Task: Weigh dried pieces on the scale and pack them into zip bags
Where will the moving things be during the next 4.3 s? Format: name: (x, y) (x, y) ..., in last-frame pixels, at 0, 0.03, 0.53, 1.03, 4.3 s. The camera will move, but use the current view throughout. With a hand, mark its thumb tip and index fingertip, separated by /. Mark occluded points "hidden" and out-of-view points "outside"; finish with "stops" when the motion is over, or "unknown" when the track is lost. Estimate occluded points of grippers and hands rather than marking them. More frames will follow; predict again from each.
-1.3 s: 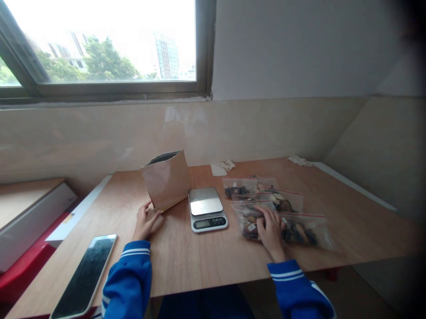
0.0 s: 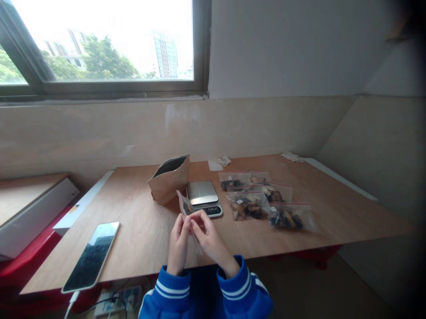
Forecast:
clear zip bag: (188, 222) (189, 222) (196, 227) (202, 219) hidden
left hand: (190, 218)/(192, 222) (190, 218)/(193, 221) (196, 218)/(196, 226) (177, 215)/(186, 223) unknown
right hand: (191, 220)/(190, 223) (191, 220)/(191, 223) (195, 222)/(197, 234) (224, 210)/(219, 220) (169, 153)/(165, 152)

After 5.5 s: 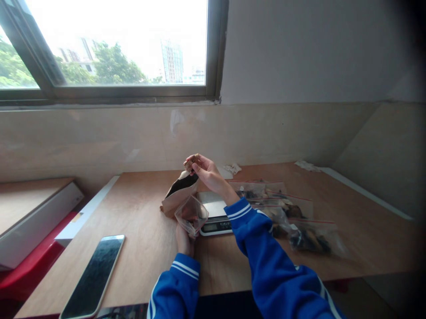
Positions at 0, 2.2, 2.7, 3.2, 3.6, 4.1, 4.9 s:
brown paper pouch: (178, 192) (168, 187) stops
clear zip bag: (192, 216) hidden (197, 225) (193, 219) (191, 218) (188, 216) (188, 216)
handful of dried pieces: hidden hidden (195, 231) (193, 221) (191, 216) (178, 154) hidden
right hand: (192, 164)/(188, 162) (190, 232)/(191, 230) (197, 251)/(193, 235) (197, 234)/(185, 224) (192, 228)/(182, 220) (176, 158)/(168, 156) (171, 174)/(174, 176)

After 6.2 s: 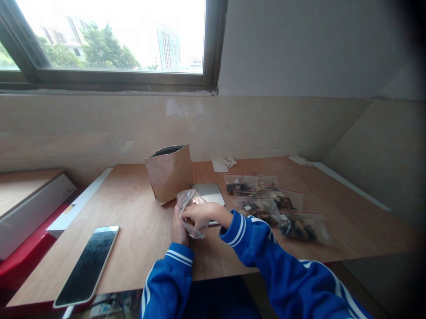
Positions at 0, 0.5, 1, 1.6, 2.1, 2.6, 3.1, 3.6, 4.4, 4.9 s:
clear zip bag: (190, 214) (193, 214) (191, 215) (188, 214) (184, 212) (185, 211) (185, 211) (186, 215) (180, 218) (171, 216)
clear zip bag: (257, 211) (257, 211) (257, 211) (257, 211) (257, 211) (257, 211) (257, 211) (257, 211) (257, 211) (266, 214)
handful of dried pieces: hidden hidden hidden hidden (188, 176) (168, 149) hidden hidden hidden hidden
left hand: (180, 205)/(186, 200) (175, 206)/(183, 201) (175, 205)/(185, 204) (172, 208)/(181, 205) (166, 210)/(179, 203) stops
right hand: (195, 239)/(188, 226) (194, 242)/(195, 231) (190, 240)/(189, 229) (189, 237)/(193, 231) (185, 182)/(182, 179) (169, 149)/(167, 148) (166, 160)/(166, 165) (182, 187)/(185, 188) (230, 210)/(227, 202) (255, 198)/(253, 199)

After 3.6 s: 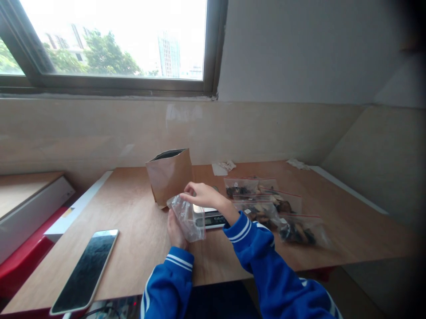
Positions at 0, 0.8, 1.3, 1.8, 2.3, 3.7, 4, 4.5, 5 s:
clear zip bag: (187, 218) (179, 221) (171, 219) (167, 226) stops
clear zip bag: (259, 214) (259, 214) (258, 216) (261, 227) (221, 231) (228, 243) (238, 242) (226, 228) (186, 214)
right hand: (183, 190)/(186, 191) (231, 213)/(227, 205) (255, 202)/(253, 203) (253, 214)/(252, 215) (217, 230)/(217, 230) (232, 226)/(238, 228) (249, 224)/(254, 231) (244, 223)/(241, 224) (186, 208)/(178, 204)

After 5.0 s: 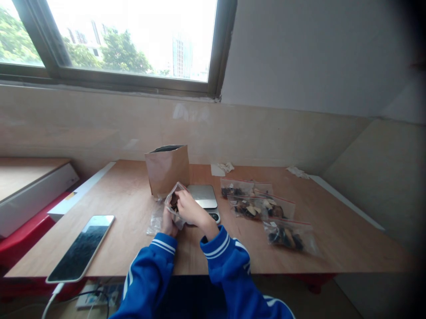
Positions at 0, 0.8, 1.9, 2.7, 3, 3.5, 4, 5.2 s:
clear zip bag: (177, 206) (184, 210) (186, 210) (184, 210) (183, 210) (184, 211) (177, 209) (177, 207)
handful of dark dried slices: hidden (181, 203) (184, 207) (182, 208) (180, 206) (182, 207) (183, 192) (167, 145)
right hand: (179, 201)/(172, 197) (178, 208)/(176, 206) (179, 209)/(178, 192) (174, 216)/(175, 206) (177, 210)/(174, 203) (178, 211)/(173, 211) (177, 196)/(175, 190) (164, 146)/(162, 143)

